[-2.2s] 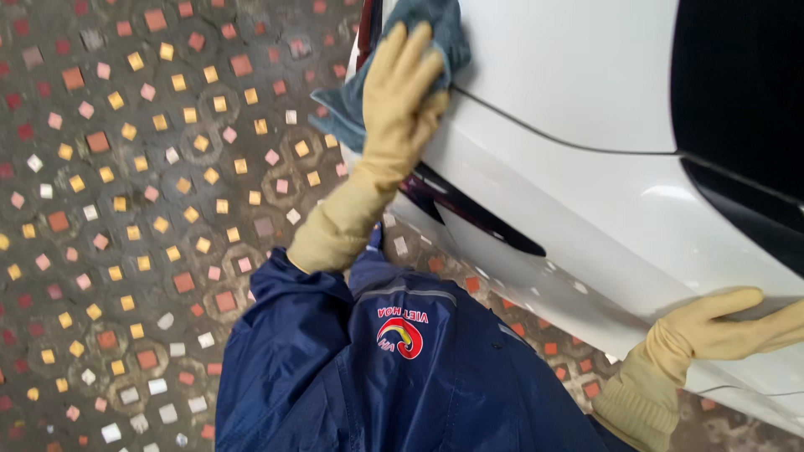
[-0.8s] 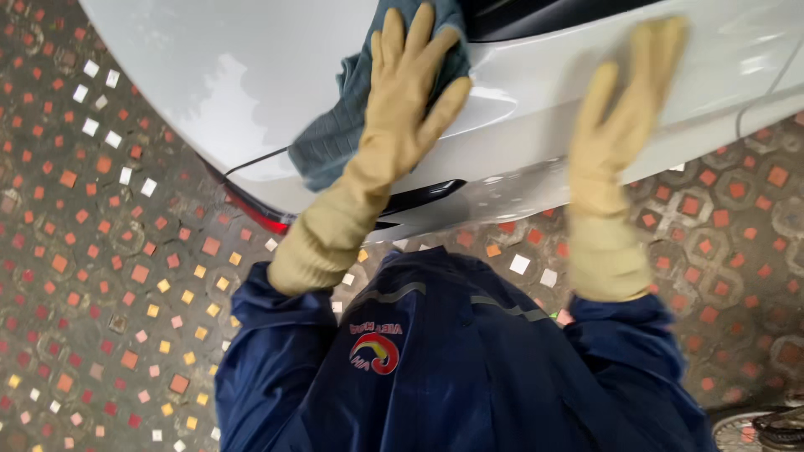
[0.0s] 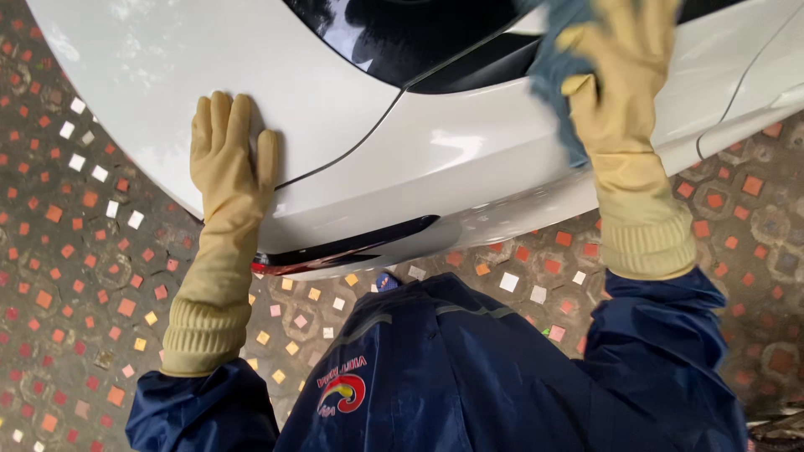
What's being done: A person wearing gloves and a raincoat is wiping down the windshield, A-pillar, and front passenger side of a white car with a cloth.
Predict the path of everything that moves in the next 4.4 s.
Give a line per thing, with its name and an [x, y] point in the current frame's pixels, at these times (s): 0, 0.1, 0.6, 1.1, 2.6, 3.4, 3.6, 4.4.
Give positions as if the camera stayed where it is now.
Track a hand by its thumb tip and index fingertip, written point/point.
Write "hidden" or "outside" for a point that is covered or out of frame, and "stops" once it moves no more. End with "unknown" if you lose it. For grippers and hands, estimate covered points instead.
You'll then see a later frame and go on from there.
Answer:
blue-gray microfiber cloth: [575, 63] [579, 42] [399, 79] [339, 92] [547, 234] [442, 253] [437, 238] [458, 242]
left hand: [264, 137]/[254, 125] [262, 135]/[250, 123] [250, 136]/[244, 122] [191, 128]/[173, 93] [244, 148]/[249, 132] [258, 160]/[251, 164] [292, 168]/[300, 139] [310, 179]/[315, 141]
right hand: [567, 74]/[557, 45] [556, 39]/outside [343, 114]/[345, 57] [295, 129]/[280, 75] [524, 248]/[556, 227] [470, 264]/[482, 253] [417, 240]/[458, 237] [461, 244]/[477, 236]

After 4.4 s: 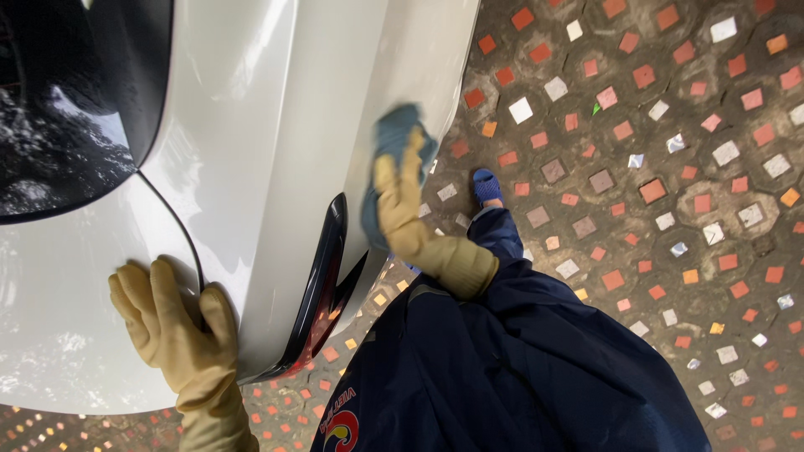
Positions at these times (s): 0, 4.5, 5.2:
blue-gray microfiber cloth: [396, 169] hidden outside
left hand: [202, 298]/[162, 271] [186, 275]/[201, 273] [175, 276]/[189, 270]

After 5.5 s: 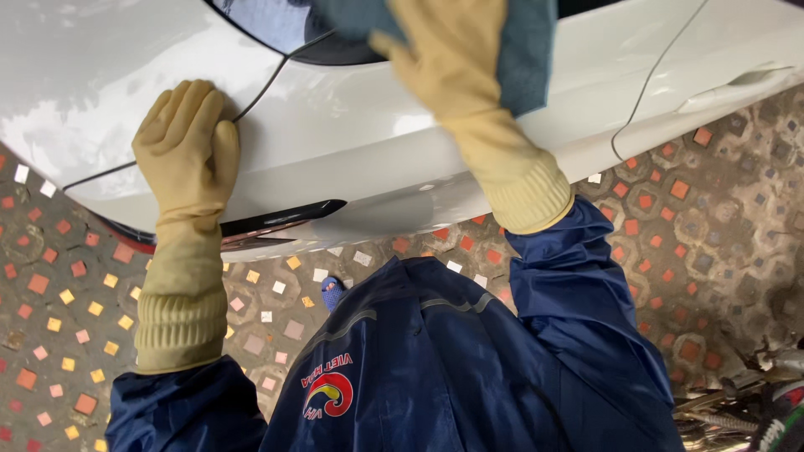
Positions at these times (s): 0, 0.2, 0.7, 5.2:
blue-gray microfiber cloth: [478, 76] [392, 86] [415, 61] [158, 254]
left hand: [210, 126]/[215, 138] [200, 106]/[207, 131] [168, 132]/[193, 104] [154, 262]/[155, 242]

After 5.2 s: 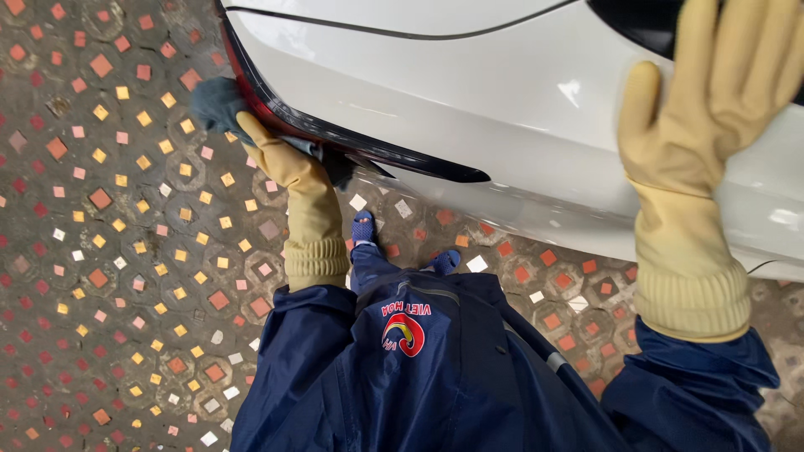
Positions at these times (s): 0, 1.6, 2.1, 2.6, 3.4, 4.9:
blue-gray microfiber cloth: [249, 121] [413, 112] [503, 87] [285, 40] [589, 179] [447, 205]
left hand: [244, 129]/[249, 106] [494, 94]/[455, 62] [566, 119]/[594, 40] outside [639, 220]/[652, 163] [437, 197]/[420, 214]
right hand: [649, 67]/outside [691, 148]/[670, 82] outside outside outside outside

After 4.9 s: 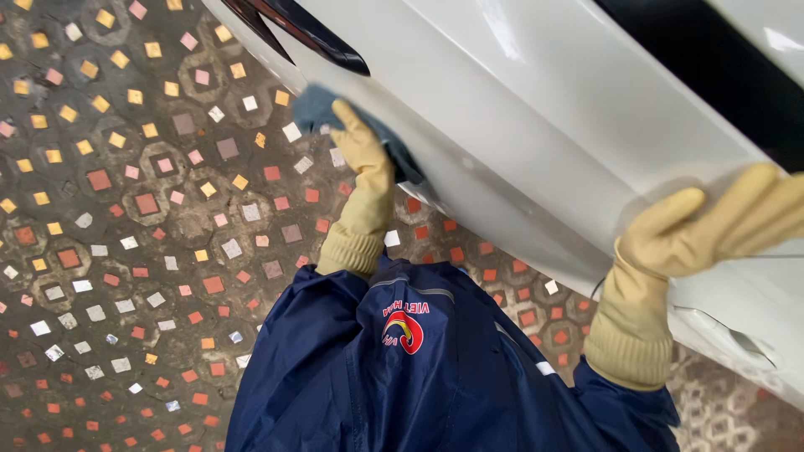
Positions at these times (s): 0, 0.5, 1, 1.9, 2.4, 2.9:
blue-gray microfiber cloth: [356, 129] [564, 146] outside [549, 64] [555, 98] [673, 105]
left hand: [342, 109]/[329, 133] [593, 218]/[628, 139] outside [673, 66]/outside [578, 187]/[626, 127] [732, 214]/outside
right hand: [702, 199]/[771, 180] [743, 306]/outside [730, 280]/[792, 282] [729, 275]/[796, 279] [728, 273]/[788, 269] [739, 272]/[803, 270]

